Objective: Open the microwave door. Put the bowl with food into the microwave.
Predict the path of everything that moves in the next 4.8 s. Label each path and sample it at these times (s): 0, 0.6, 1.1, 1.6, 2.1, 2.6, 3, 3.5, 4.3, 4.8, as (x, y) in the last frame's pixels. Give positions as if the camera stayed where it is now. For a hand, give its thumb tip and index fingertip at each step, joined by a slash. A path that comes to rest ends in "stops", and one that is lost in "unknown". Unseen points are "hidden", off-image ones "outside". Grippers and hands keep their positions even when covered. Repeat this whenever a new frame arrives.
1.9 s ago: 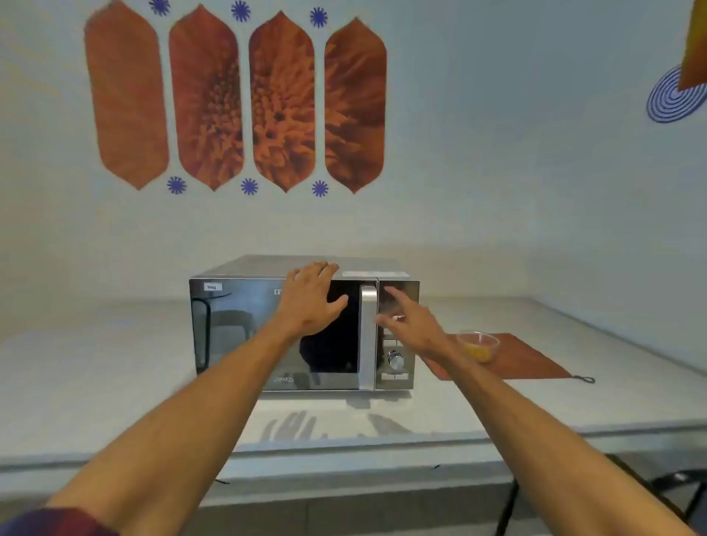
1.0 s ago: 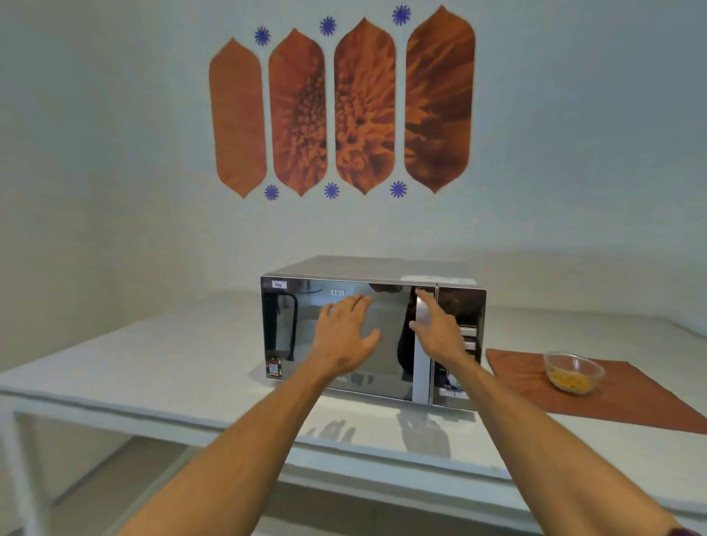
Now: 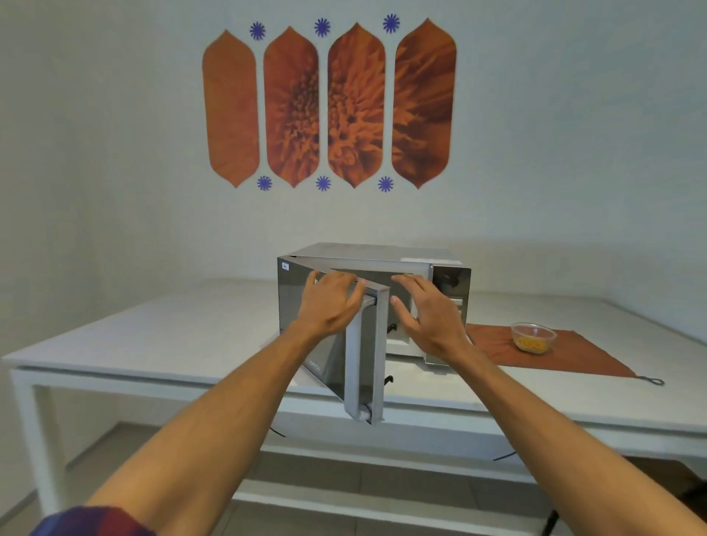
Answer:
microwave door: (329, 337) (275, 349) (251, 337) stops
glass bowl with yellow food: (532, 338) (532, 338) (532, 338) (532, 338) (532, 338) (532, 338) (536, 335) (533, 340) (477, 351) (383, 329)
left hand: (363, 279)/(357, 284) (303, 283)/(270, 293) (382, 294)/(359, 262) (498, 315)/(485, 288) (534, 319)/(523, 307) (534, 322)/(529, 326) (529, 326)/(538, 332) (526, 340)/(529, 337) (468, 351)/(465, 336) (369, 326)/(375, 325)
right hand: (394, 297)/(395, 277) (382, 321)/(393, 286) (425, 328)/(430, 294) (532, 336)/(537, 309) (565, 334)/(571, 322) (543, 333)/(556, 327) (531, 341)/(543, 334) (527, 342)/(542, 331) (473, 366)/(491, 338) (381, 341)/(397, 313)

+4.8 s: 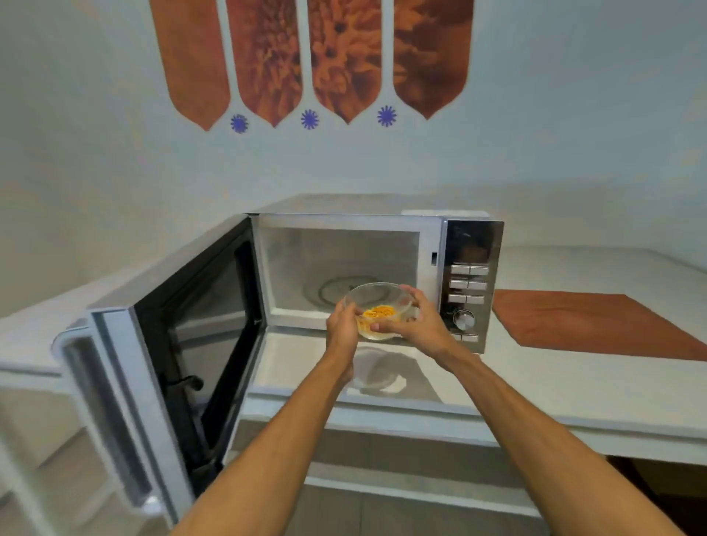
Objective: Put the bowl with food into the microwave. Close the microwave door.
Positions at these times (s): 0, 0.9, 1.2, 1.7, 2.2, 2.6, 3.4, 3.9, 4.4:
microwave door: (197, 343) (197, 343) (197, 343) (197, 343) (197, 343) (197, 343) (229, 352) (277, 343) (322, 302)
glass bowl with yellow food: (378, 312) (351, 280) (350, 278) (350, 279) (348, 282) (348, 282) (348, 282) hidden hidden
left hand: (358, 309)/(367, 305) (330, 266)/(335, 269) (331, 272)/(340, 270) (333, 271)/(339, 274) (333, 267)/(320, 268) (355, 264)/(332, 247) (199, 258)/(199, 243) (221, 273)/(257, 245) (358, 286)/(372, 224)
right hand: (374, 330)/(398, 288) (354, 278)/(362, 269) (351, 279)/(372, 261) (351, 280)/(373, 259) (345, 283)/(369, 257) (351, 290)/(383, 255) (273, 253)/(298, 204) (258, 285)/(266, 278) (370, 285)/(389, 230)

